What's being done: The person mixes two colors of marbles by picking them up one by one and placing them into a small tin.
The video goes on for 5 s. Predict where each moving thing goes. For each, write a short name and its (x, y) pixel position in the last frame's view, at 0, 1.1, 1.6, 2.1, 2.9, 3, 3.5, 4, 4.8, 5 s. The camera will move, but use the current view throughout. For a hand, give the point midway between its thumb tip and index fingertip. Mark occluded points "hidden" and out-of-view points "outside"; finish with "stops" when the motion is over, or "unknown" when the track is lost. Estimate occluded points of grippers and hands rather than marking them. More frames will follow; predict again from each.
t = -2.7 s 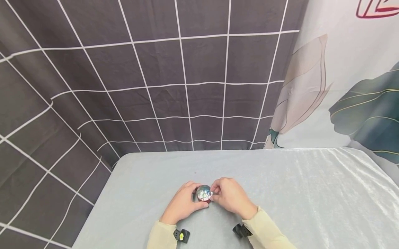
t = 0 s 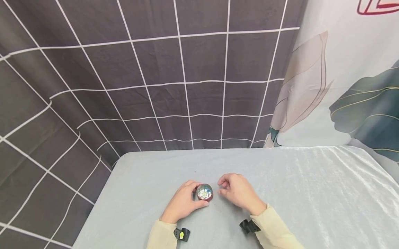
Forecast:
right hand: (222, 190) (236, 184) (240, 186) (240, 189) (240, 191) stops

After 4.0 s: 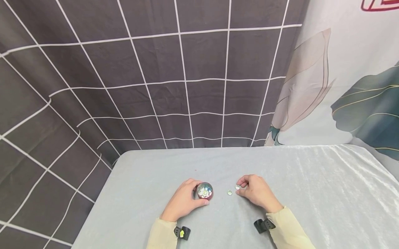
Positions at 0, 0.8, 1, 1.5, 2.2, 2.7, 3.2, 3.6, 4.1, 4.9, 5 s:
small shiny pale blue flat marble: (238, 187) (238, 187) (238, 187) (238, 187) (238, 185) (238, 184) (236, 182) (233, 183) (230, 182) (224, 184) (223, 184)
right hand: (240, 191) (241, 191) (241, 191) (241, 191) (242, 188) (241, 187) (239, 186) (236, 186) (233, 185) (227, 186) (226, 186)

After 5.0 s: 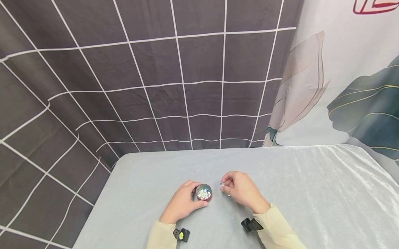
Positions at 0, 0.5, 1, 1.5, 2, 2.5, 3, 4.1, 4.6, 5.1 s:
small shiny pale blue flat marble: (222, 185) (218, 187) (214, 188) (211, 189) (209, 190) (207, 189) (207, 189) hidden hidden hidden
right hand: (225, 187) (221, 189) (217, 191) (214, 193) (212, 193) (210, 193) (210, 192) (224, 185) (233, 182) (239, 182)

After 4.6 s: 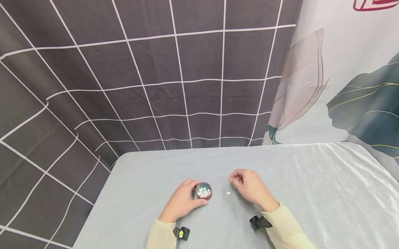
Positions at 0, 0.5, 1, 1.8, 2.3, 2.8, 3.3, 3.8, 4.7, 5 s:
right hand: (233, 181) (238, 181) (236, 189) (234, 194) stops

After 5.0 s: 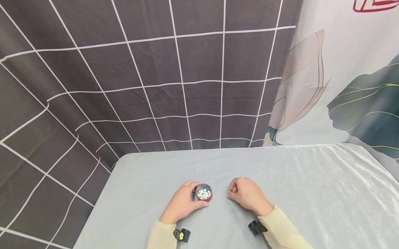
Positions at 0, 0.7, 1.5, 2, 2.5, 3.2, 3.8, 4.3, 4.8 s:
small shiny pale green flat marble: (228, 191) (225, 189) (220, 188) (218, 187) (214, 187) (211, 187) (208, 186) (206, 186) hidden
right hand: (232, 196) (228, 193) (223, 192) (221, 192) (217, 191) (214, 190) stops

